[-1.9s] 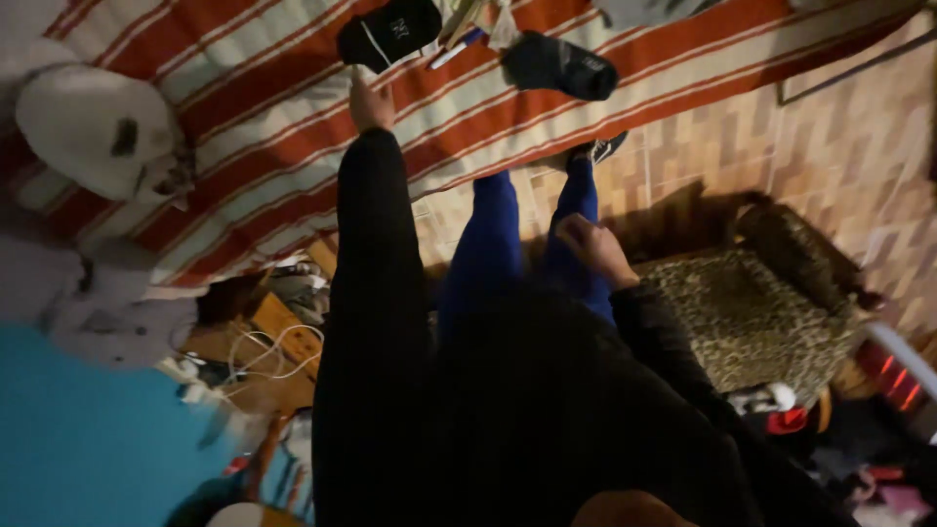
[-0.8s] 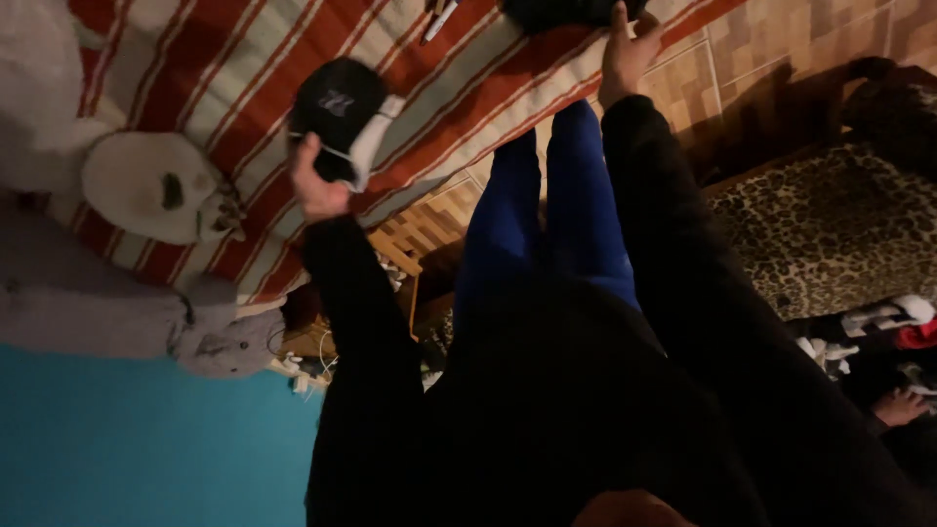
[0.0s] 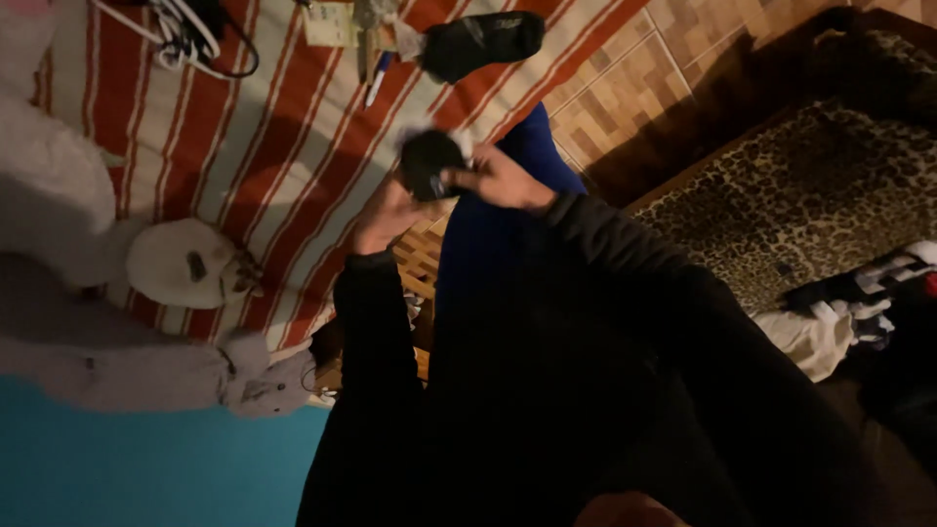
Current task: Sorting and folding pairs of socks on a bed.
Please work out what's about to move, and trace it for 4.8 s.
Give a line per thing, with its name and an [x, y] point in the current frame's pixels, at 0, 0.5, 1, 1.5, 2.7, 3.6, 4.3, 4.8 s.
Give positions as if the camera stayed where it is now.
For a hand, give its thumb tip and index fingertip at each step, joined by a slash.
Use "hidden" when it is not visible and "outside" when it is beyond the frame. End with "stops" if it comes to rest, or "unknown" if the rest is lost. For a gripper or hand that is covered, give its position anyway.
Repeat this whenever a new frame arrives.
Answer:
black and white logo sock bundle: [433, 161] [421, 117] [369, 13] outside stops
black ankle sock with lettering: [480, 42] [480, 42] [480, 42] [494, 93] outside stops
light gray sock: hidden hidden hidden hidden outside outside [505, 57] [472, 27]
left hand: [432, 192]/[436, 146] [381, 90]/[381, 79] [395, 58]/[396, 55] [482, 129]/[473, 100] [464, 103]/[453, 80] [458, 78]/[455, 65] [446, 35]/[488, 27] [379, 38]/outside
right hand: [446, 175]/[440, 167] [461, 150]/[455, 141] [527, 34]/[552, 15] outside outside outside [538, 79]/[528, 72] [567, 17]/outside

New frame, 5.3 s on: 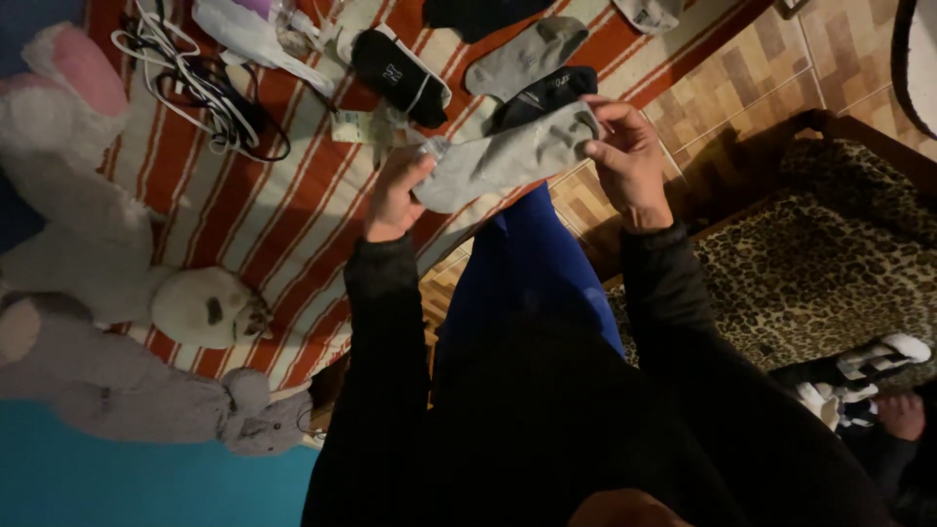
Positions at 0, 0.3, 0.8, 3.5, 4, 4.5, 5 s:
light gray sock: [505, 158] [501, 166] [473, 196] outside stops
plain black sock: hidden hidden hidden hidden [407, 155] [410, 358] [432, 401]
left hand: [416, 158]/[421, 176] [434, 188]/[440, 190] [417, 206]/[431, 194] [444, 146]/[446, 135] [408, 183]/[380, 143] [384, 424]/[347, 387] [387, 428]/[406, 398]
right hand: [586, 145]/[597, 116] [574, 137]/[577, 136] [551, 167]/[555, 155] outside [446, 194]/[460, 154] [455, 346]/[467, 320] [466, 385]/[425, 365]

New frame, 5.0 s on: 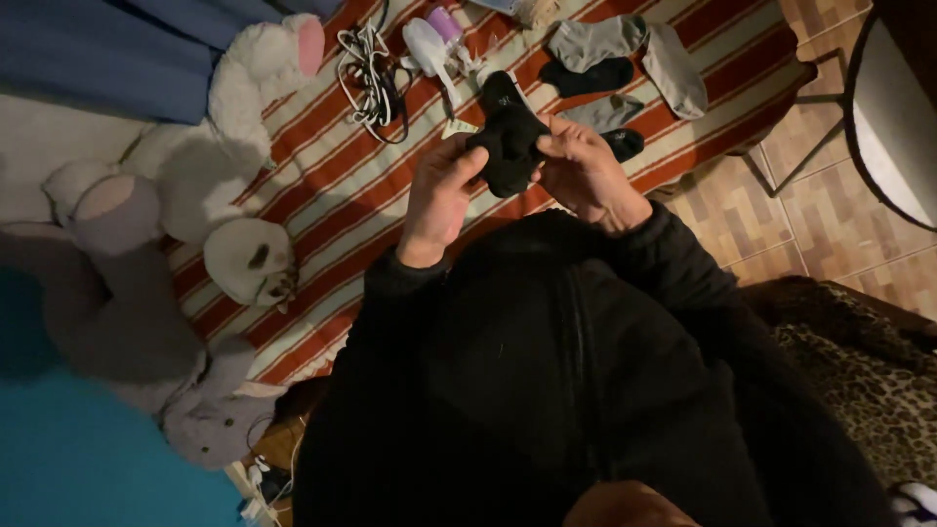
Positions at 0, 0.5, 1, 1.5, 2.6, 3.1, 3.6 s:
plain black sock: [511, 152] [498, 139] [579, 148] hidden hidden hidden hidden
left hand: [477, 150]/[493, 147] [469, 135]/[473, 131] [510, 215]/[501, 194] [520, 264]/[512, 260] [519, 265]/[517, 263] [496, 303]/[491, 297] [483, 299]/[485, 293]
right hand: [544, 136]/[519, 122] [544, 137]/[531, 152] [586, 145]/[590, 140] [615, 61]/[622, 54] [555, 239]/[554, 237] unknown

